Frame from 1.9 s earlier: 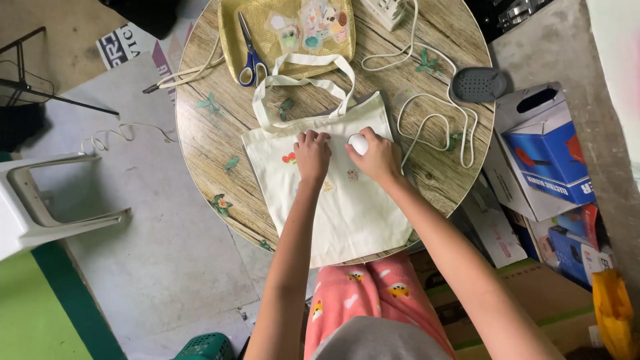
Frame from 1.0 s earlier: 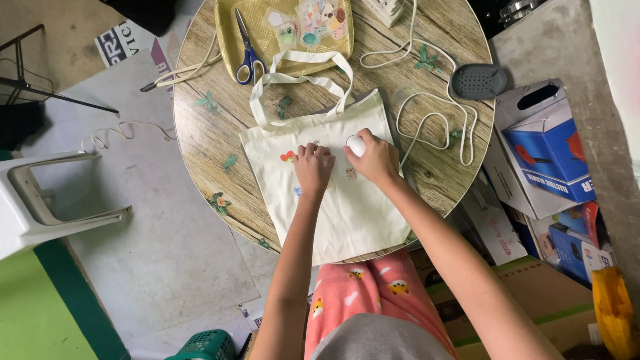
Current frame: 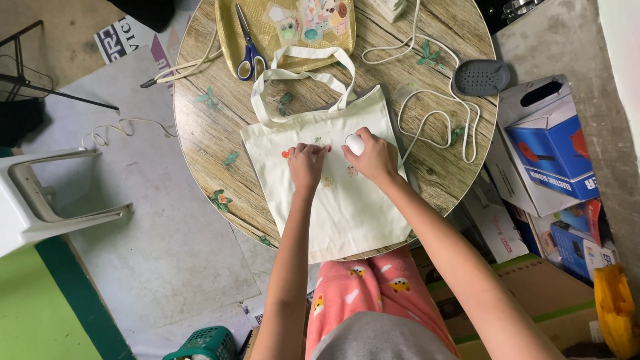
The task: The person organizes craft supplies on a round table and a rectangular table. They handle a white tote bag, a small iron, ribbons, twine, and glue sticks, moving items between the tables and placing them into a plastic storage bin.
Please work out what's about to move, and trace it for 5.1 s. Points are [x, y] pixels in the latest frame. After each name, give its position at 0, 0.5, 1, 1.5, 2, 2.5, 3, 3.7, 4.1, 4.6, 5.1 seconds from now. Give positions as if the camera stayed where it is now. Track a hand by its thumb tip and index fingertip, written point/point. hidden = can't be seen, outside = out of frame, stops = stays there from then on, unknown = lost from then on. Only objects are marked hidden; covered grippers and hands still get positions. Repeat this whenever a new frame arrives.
white and blue mini iron: [357, 145] [353, 146] [352, 146] [353, 147] [353, 148] [353, 150] [356, 149] [372, 150] [395, 155] [425, 147] [459, 137]
small clear transfer film: [323, 150] [320, 152] [319, 151] [316, 151] [311, 154] [298, 159] [295, 149] [304, 164] [336, 185] [363, 171] [407, 103]
left hand: [323, 151]/[320, 151] [320, 157]/[316, 156] [317, 159]/[313, 159] [312, 162]/[309, 162] [310, 163]/[306, 163] [303, 155]/[299, 155] [299, 142]/[296, 142] [309, 156]/[306, 156] [342, 176]/[338, 176] [366, 167]/[362, 166] [405, 103]/[401, 102]
right hand: [344, 147]/[358, 137] [340, 148]/[353, 138] [339, 149]/[352, 139] [340, 150]/[353, 140] [339, 150]/[353, 141] [340, 152]/[353, 142] [343, 151]/[356, 141] [358, 153]/[372, 142] [381, 157]/[396, 145] [411, 145]/[425, 135] [453, 129]/[470, 119]

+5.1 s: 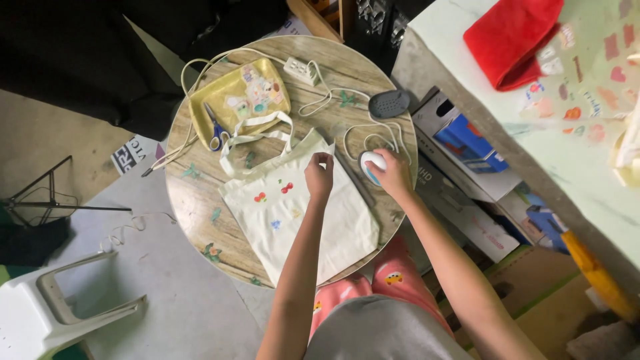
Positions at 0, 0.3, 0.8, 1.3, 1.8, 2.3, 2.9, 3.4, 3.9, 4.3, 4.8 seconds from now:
white and blue mini iron: [373, 166] [379, 152] [384, 138] [391, 135] [391, 133] [389, 132] [390, 131] [371, 112] [360, 108] [359, 104] [360, 102]
small clear transfer film: [328, 155] [320, 133] [316, 141] stops
left hand: [329, 156]/[326, 157] [321, 144]/[319, 138] [361, 143]/[362, 134] [358, 139]/[359, 129] [354, 145]/[352, 136] [353, 157]/[346, 142] [350, 160]/[346, 145] [351, 163]/[347, 144] [352, 160]/[351, 150] [355, 156]/[352, 154] [357, 152]/[353, 153]
right hand: [366, 162]/[374, 152] [372, 153]/[378, 142] [373, 143]/[377, 135] [379, 134]/[385, 126] [379, 130]/[388, 123] [378, 131]/[387, 123] [378, 128]/[388, 121] [361, 121]/[372, 105] [357, 123]/[353, 109] [350, 121]/[352, 105] [344, 115]/[353, 97]

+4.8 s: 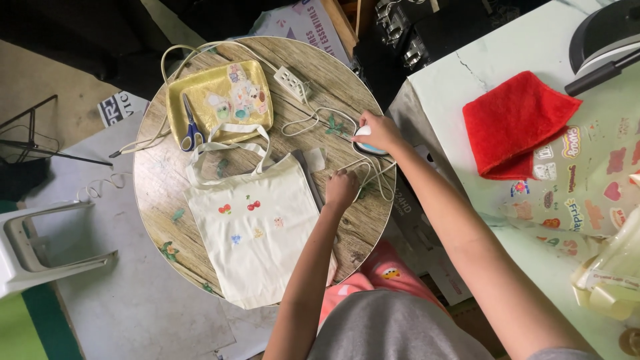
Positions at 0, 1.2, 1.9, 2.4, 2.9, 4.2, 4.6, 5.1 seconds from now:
white and blue mini iron: [369, 140] [380, 151] stops
white power strip: [292, 84] [294, 94] [291, 102] [288, 104] [303, 94] stops
tan ribbon spool: [630, 341] [630, 341] [630, 341] [630, 341] [630, 341] [630, 341] [630, 341] outside
left hand: [357, 178]/[353, 179] [306, 120]/[296, 107] [306, 117]/[286, 101] [305, 128]/[289, 114] [301, 168]/[300, 162] [390, 267]/[403, 245] [506, 321]/[521, 308] [617, 330]/outside
right hand: [351, 140]/[364, 124] [311, 102]/[305, 91] [309, 109]/[304, 108] [309, 118]/[309, 122] [336, 130]/[315, 118] [395, 273]/[409, 252] [503, 329]/[528, 318] [633, 344]/outside

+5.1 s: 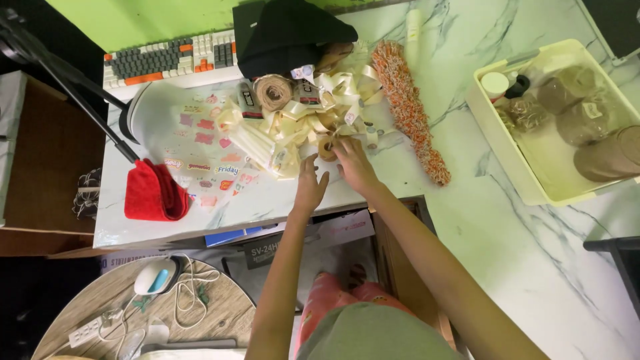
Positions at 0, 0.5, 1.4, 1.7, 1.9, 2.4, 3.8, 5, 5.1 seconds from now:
tan ribbon spool: [328, 149] [321, 161] [316, 153] [312, 150] [299, 147] [306, 153] [315, 155] stops
left hand: [328, 174]/[318, 156] [324, 166]/[320, 148] [304, 144]/[317, 149] [314, 150]/[316, 148] [295, 134]/[300, 136] [298, 135]/[313, 144] [313, 153]/[318, 150] stops
right hand: [340, 167]/[334, 148] [338, 159]/[328, 136] [325, 147]/[326, 144] [314, 145]/[323, 144] [304, 160]/[312, 160] [299, 153]/[318, 147] [310, 161]/[323, 154] [313, 163]/[318, 156] [316, 164]/[320, 156]

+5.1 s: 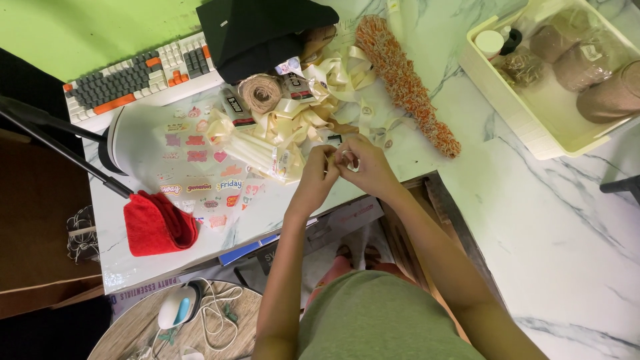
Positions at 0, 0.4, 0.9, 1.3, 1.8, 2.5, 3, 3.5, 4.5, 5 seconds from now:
tan ribbon spool: [339, 160] [339, 162] [344, 159] [340, 162] [327, 147] [343, 158] [351, 168] [341, 156] [364, 181] [334, 145]
left hand: [335, 158]/[334, 149] [336, 178]/[336, 155] [338, 176]/[340, 153] [337, 168]/[338, 153] [328, 148]/[329, 138] [330, 157]/[339, 147] [350, 175]/[340, 157] [338, 165]/[336, 147] [364, 193]/[366, 156] [339, 159]/[326, 129]
right hand: [337, 167]/[342, 159] [336, 172]/[342, 150] [339, 171]/[348, 156] [358, 142]/[360, 146] [353, 170]/[356, 169] [356, 162]/[359, 165] [350, 160]/[356, 157] [349, 176]/[350, 168] [367, 169]/[366, 161] [357, 180]/[360, 177]

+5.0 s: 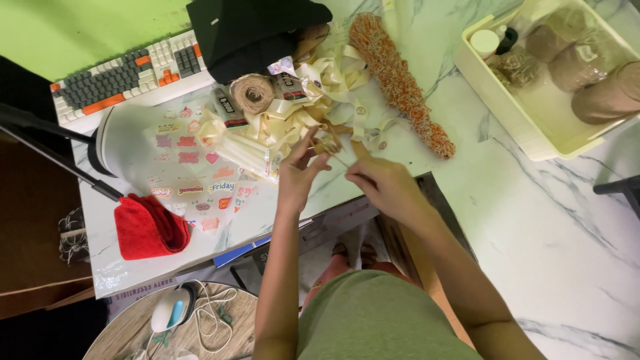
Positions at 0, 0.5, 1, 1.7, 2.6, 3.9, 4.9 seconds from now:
tan ribbon spool: [326, 142] [345, 162] [334, 155] [347, 151] [424, 138] [552, 29] [540, 35]
small black spool: [506, 39] [506, 39] [506, 39] [506, 39] [506, 39] [506, 39] [511, 22]
left hand: [332, 157]/[318, 126] [342, 175]/[336, 135] [341, 168]/[334, 138] [339, 156]/[338, 145] [416, 149]/[421, 133] [544, 27]/[543, 37] [502, 33]/[502, 18]
right hand: [350, 178]/[354, 175] [354, 141]/[351, 139] [341, 164]/[340, 157] [348, 164]/[354, 159] [426, 154]/[430, 127] [549, 46]/[560, 34] [556, 33]/[557, 33]

